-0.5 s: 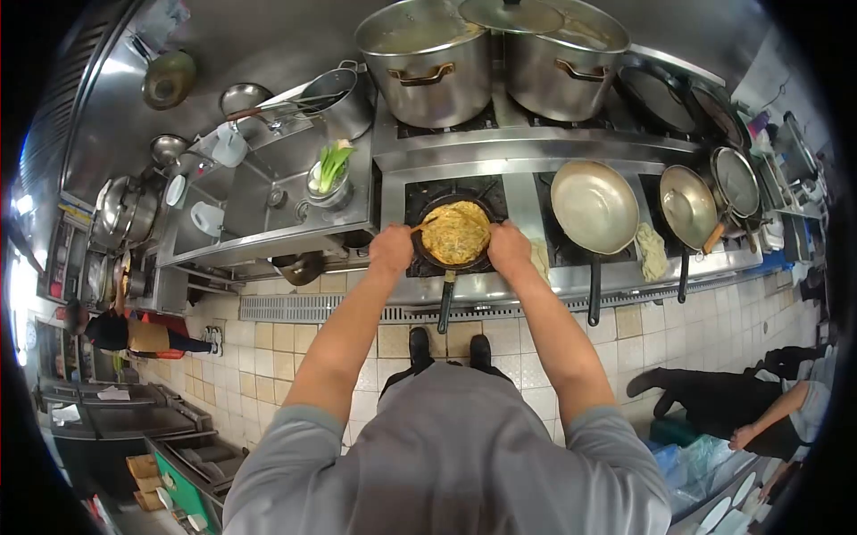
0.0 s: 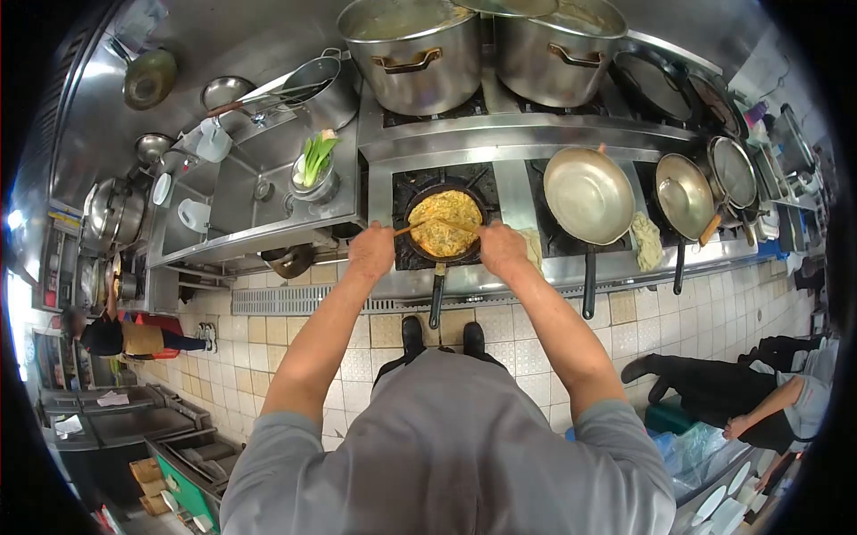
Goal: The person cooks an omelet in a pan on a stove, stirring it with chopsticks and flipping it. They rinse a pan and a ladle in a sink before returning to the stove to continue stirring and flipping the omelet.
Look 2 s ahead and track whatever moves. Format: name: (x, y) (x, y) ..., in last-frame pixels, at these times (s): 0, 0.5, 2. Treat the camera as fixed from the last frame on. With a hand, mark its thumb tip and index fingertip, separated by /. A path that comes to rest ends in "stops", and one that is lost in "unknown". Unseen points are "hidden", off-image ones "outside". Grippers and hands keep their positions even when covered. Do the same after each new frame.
wooden chopstick: (408, 229) (413, 246) (432, 205)
wooden chopstick: (462, 227) (477, 251) (485, 209)
left hand: (383, 243)/(390, 236) (388, 253)/(394, 249) (412, 220)/(416, 218)
right hand: (492, 242)/(486, 239) (508, 261)/(502, 258) (503, 226)/(501, 223)

